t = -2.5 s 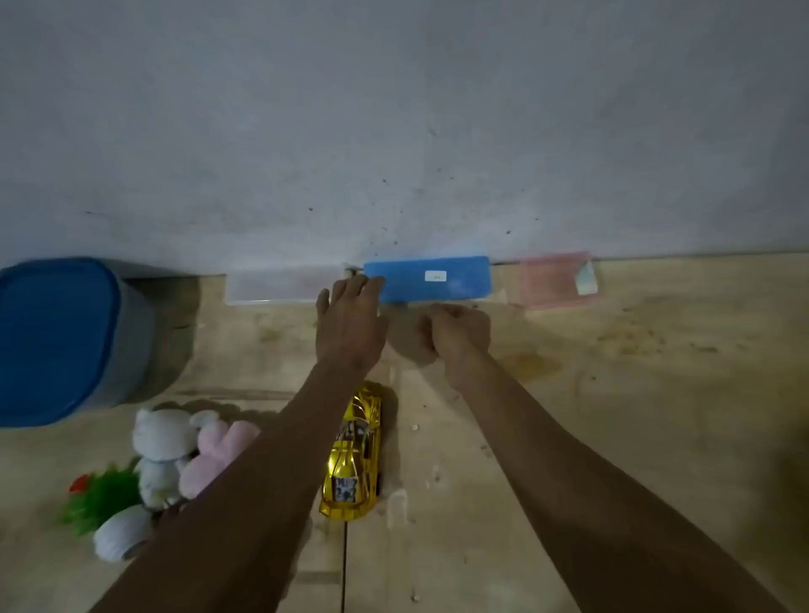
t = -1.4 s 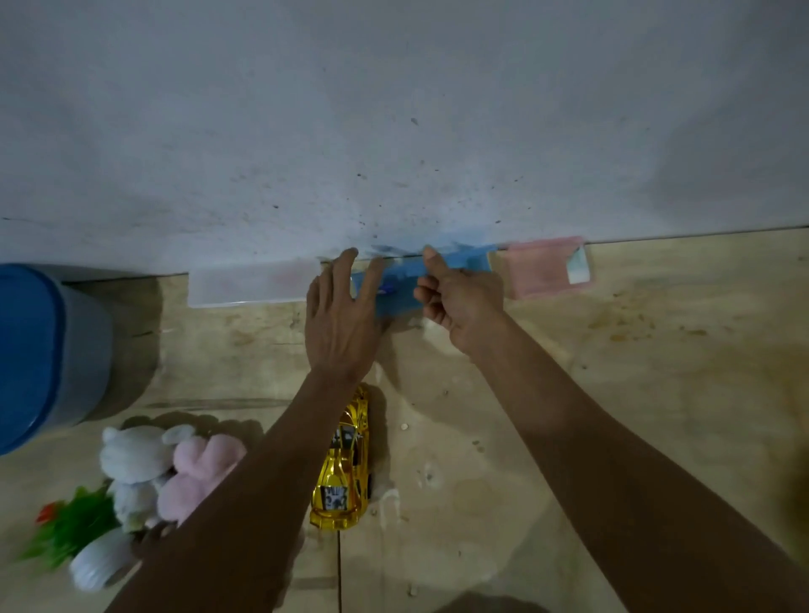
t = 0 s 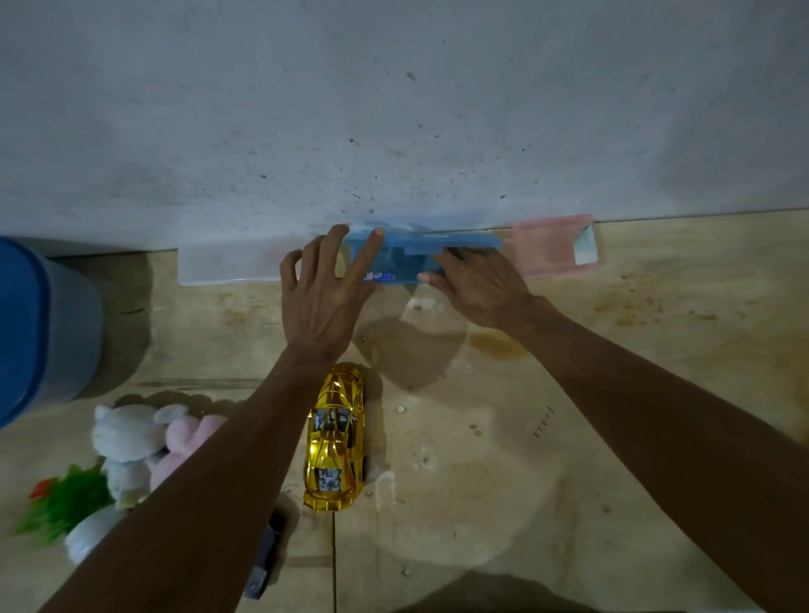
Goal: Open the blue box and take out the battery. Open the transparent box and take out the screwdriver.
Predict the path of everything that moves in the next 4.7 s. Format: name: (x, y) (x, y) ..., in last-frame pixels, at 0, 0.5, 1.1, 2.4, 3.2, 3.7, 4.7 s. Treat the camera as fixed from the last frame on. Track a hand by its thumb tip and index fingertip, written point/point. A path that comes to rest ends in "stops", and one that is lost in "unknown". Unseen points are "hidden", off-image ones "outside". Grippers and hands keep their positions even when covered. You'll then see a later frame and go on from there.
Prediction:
blue plastic box: (417, 257) (418, 244) (427, 240) (426, 247) stops
blue and white battery: (379, 277) (379, 277) (378, 267) (435, 308) stops
blue and white battery: hidden hidden hidden (455, 343) (447, 361) stops
left hand: (375, 282)/(366, 230) (370, 281)/(363, 215) (368, 277)/(365, 214) (371, 280)/(365, 215) (380, 282)/(375, 255) (343, 293)/(347, 249) (208, 286)/(201, 247)
right hand: (423, 272)/(435, 246) (416, 255)/(415, 228) (397, 259)/(399, 249) (458, 281)/(469, 245) (463, 277)/(463, 253) (438, 279)/(437, 253) (231, 267)/(232, 287)

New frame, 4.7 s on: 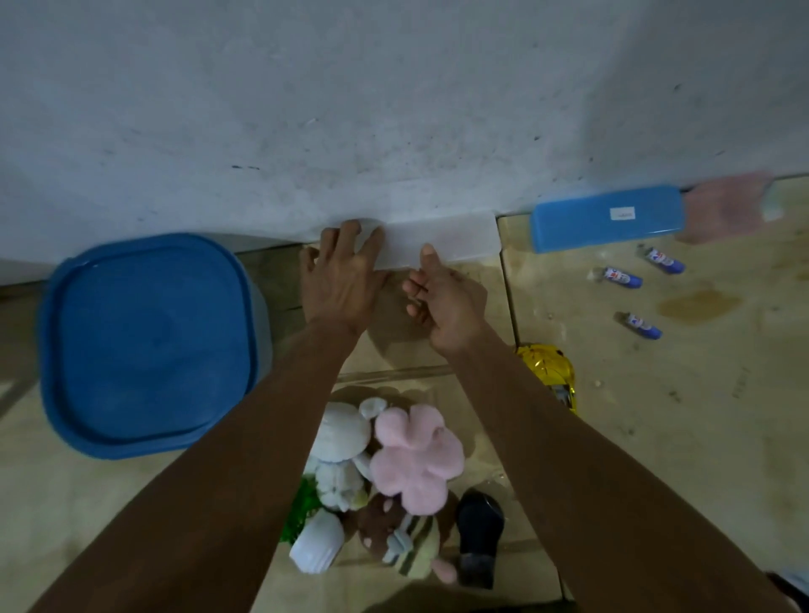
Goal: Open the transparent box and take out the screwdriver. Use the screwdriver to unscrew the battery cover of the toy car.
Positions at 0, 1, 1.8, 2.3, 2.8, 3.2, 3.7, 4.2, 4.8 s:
transparent plastic box: (415, 244) (407, 242) (406, 249) (409, 248) (436, 247) (431, 257) stops
gold toy car: (551, 382) (551, 382) (551, 382) (551, 382) (551, 382) (551, 382) (559, 410) (731, 557) outside
red and clear screwdriver: hidden hidden (406, 274) (409, 255) (613, 340) (691, 410) (796, 471) outside outside
left hand: (381, 272)/(371, 232) (392, 284)/(370, 215) (409, 293)/(364, 208) (408, 294)/(364, 208) (414, 290)/(375, 209) (588, 403)/(552, 344) (613, 452)/(588, 391) outside/(735, 507) outside
right hand: (421, 248)/(412, 270) (435, 259)/(422, 262) (423, 259)/(421, 255) (427, 262)/(424, 253) (633, 305)/(641, 264) (711, 371)/(719, 339) outside outside outside

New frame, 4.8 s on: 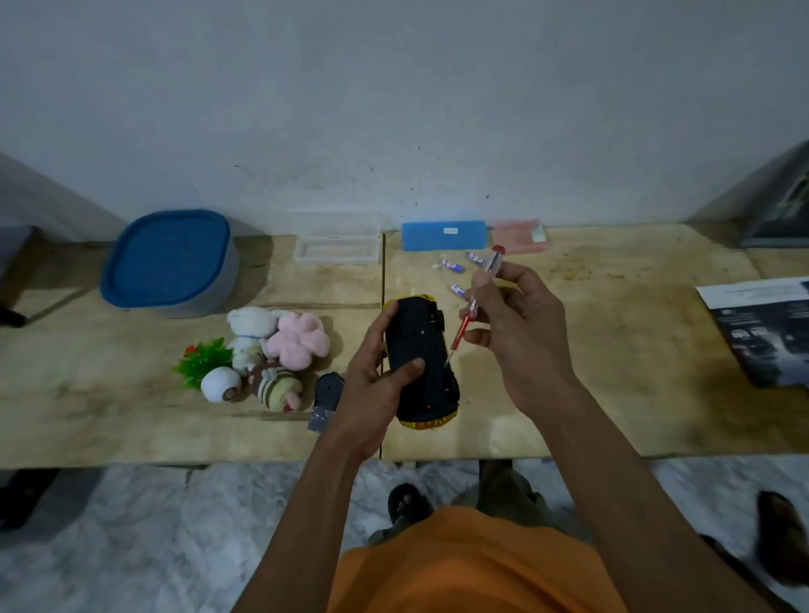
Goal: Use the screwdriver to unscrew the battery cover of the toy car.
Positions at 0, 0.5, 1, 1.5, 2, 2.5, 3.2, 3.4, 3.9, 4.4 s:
gold toy car: (421, 361) (457, 328) (446, 329) (442, 333) (431, 330) (425, 340) (420, 345) (421, 350) (418, 358) (404, 362)
red and clear screwdriver: (474, 305) (523, 250) (514, 259) (511, 263) (482, 255) (459, 261) (454, 255) (454, 262) (481, 237) (423, 323)
black battery cover: (422, 360) (463, 317) (452, 317) (447, 322) (434, 317) (426, 327) (419, 334) (422, 338) (418, 352) (398, 355)
left hand: (422, 366)/(397, 304) (470, 337)/(444, 264) (460, 337)/(434, 260) (456, 342)/(429, 263) (445, 339)/(419, 261) (443, 351)/(413, 271) (439, 354)/(407, 273) (442, 360)/(408, 277) (445, 405)/(410, 289) (427, 408)/(395, 294)
right hand: (477, 273)/(477, 265) (506, 250)/(569, 186) (499, 258)/(562, 199) (494, 264)/(558, 203) (469, 260)/(509, 192) (449, 255)/(470, 191) (454, 251)/(478, 190) (449, 253)/(471, 197) (466, 243)/(481, 193) (403, 335)/(391, 324)

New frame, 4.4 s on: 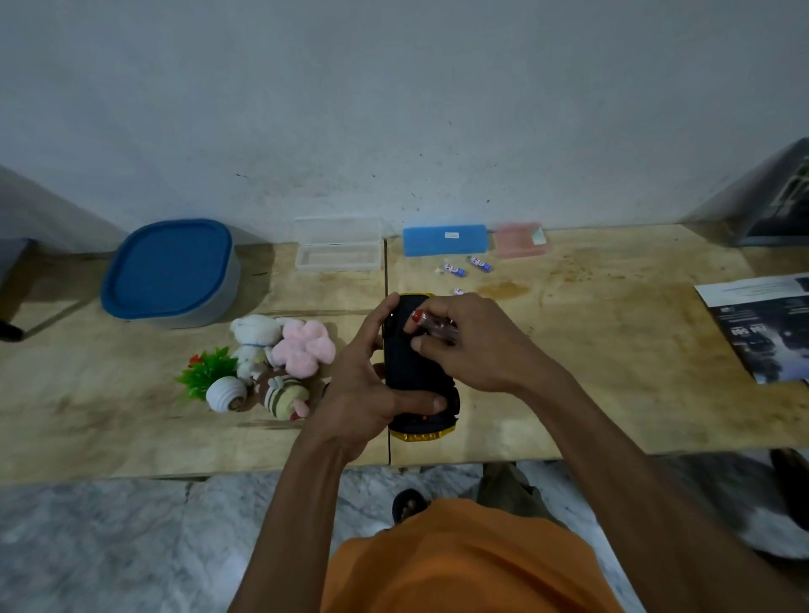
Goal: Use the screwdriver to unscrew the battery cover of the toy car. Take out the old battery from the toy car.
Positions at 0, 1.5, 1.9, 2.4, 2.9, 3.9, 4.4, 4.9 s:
gold toy car: (420, 367) (392, 339) (399, 320) (415, 325) (436, 327) (449, 301) (448, 305) (457, 305)
red and clear screwdriver: (437, 327) (477, 314) (472, 323) (495, 365) (497, 361) hidden hidden (508, 323)
black battery cover: (417, 360) (457, 330) stops
blue and white battery: hidden (388, 328) (396, 308) (412, 312) (433, 316) (445, 289) (442, 290) (480, 284)
blue and white battery: hidden (391, 337) (398, 317) (414, 321) (435, 324) (447, 302) stops
blue and white battery: hidden (394, 345) (400, 325) (415, 329) (437, 333) (449, 311) stops
left hand: (444, 413)/(408, 299) (419, 365)/(373, 300) (420, 346)/(387, 280) (435, 351)/(401, 286) (455, 357)/(422, 289) (467, 337)/(439, 263) (466, 339)/(437, 266) (477, 342)/(446, 264)
right hand: (417, 340)/(405, 329) (463, 325)/(469, 334) (463, 335)/(467, 341) (491, 354)/(494, 357) (493, 337)/(500, 341) (466, 287)/(461, 280) (448, 285)/(448, 279) (449, 288)/(453, 293)

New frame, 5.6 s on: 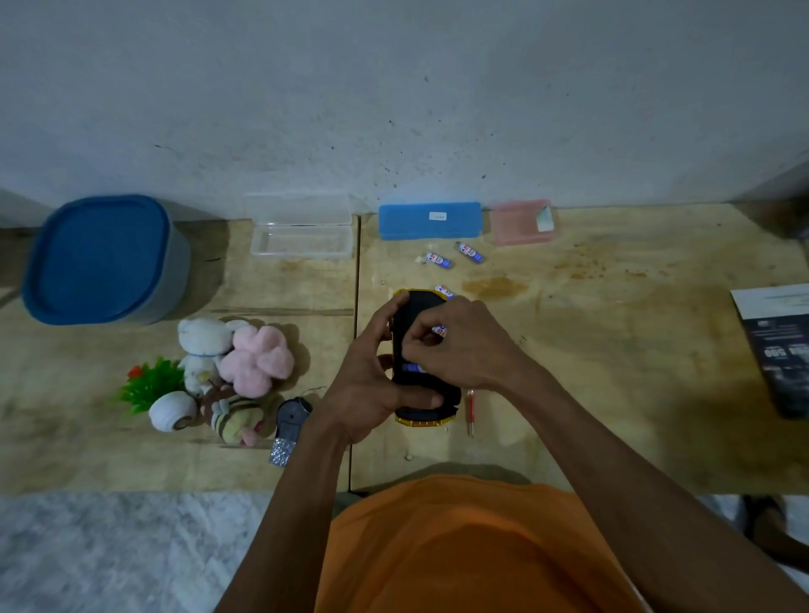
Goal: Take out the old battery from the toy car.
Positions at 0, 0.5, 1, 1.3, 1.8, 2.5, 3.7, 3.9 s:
gold toy car: (421, 358) (414, 357) (404, 351) (403, 349) (399, 353) (373, 369) (364, 372) (363, 371)
blue and white battery: (439, 331) (453, 339) (459, 350) (463, 356) (468, 365) (481, 362) (452, 383) hidden
blue and white battery: (421, 335) (433, 321) hidden hidden hidden (475, 347) hidden hidden
blue and white battery: (413, 368) (413, 366) (404, 361) (405, 361) (399, 360) (478, 338) hidden hidden
left hand: (436, 408)/(416, 299) (428, 402)/(403, 299) (416, 401)/(390, 295) (422, 399)/(393, 296) (418, 399)/(387, 298) (391, 415)/(359, 321) (379, 420)/(368, 331) (371, 421)/(369, 331)
right hand: (405, 349)/(403, 350) (435, 298)/(418, 302) (434, 351)/(422, 350) (430, 354)/(423, 359) (433, 349)/(422, 352) (468, 320)/(457, 323) (439, 343)/(441, 361) (442, 346)/(447, 363)

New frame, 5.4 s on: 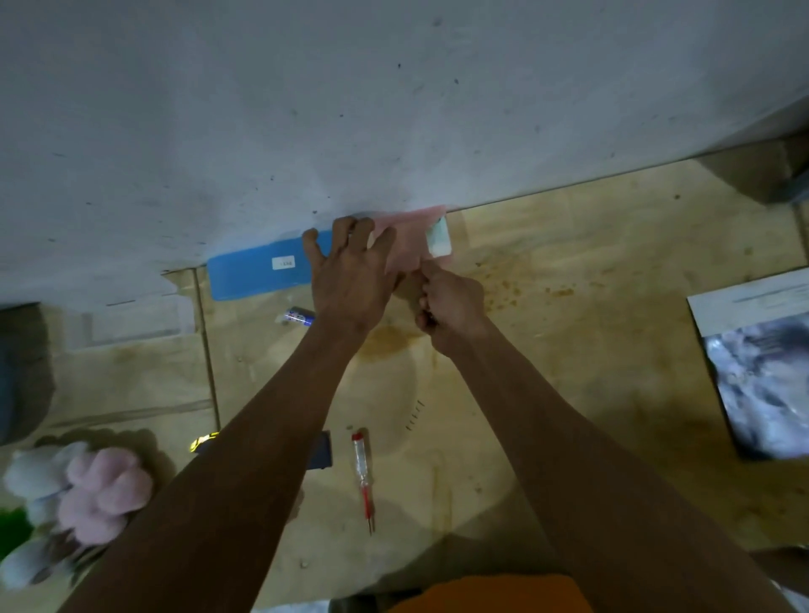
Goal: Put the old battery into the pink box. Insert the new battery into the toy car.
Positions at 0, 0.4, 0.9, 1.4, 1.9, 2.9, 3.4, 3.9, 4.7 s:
gold toy car: (209, 449) (209, 449) (209, 449) (209, 449) (209, 449) (209, 449) (229, 492) (249, 478) (259, 470)
blue and white battery: (300, 317) (300, 317) (300, 317) (300, 317) (300, 317) (300, 317) (300, 317) (294, 351) (271, 347)
blue and white battery: hidden hidden (450, 261) (388, 249) stops
blue and white battery: hidden hidden (443, 255) (397, 247) stops
blue and white battery: hidden hidden (442, 247) (410, 240) stops
left hand: (392, 272)/(379, 236) (393, 266)/(369, 220) (398, 273)/(362, 214) (401, 269)/(363, 208) (400, 270)/(377, 238) (332, 324)/(328, 281) (233, 492)/(177, 454) (257, 484)/(198, 443) (276, 474)/(213, 436)
right hand: (419, 261)/(414, 280) (417, 234)/(417, 261) (426, 237)/(418, 229) (435, 237)/(427, 229) (445, 255)/(437, 241) (404, 309)/(402, 274) (289, 358)/(305, 308) (277, 352)/(294, 344) (268, 354)/(275, 340)

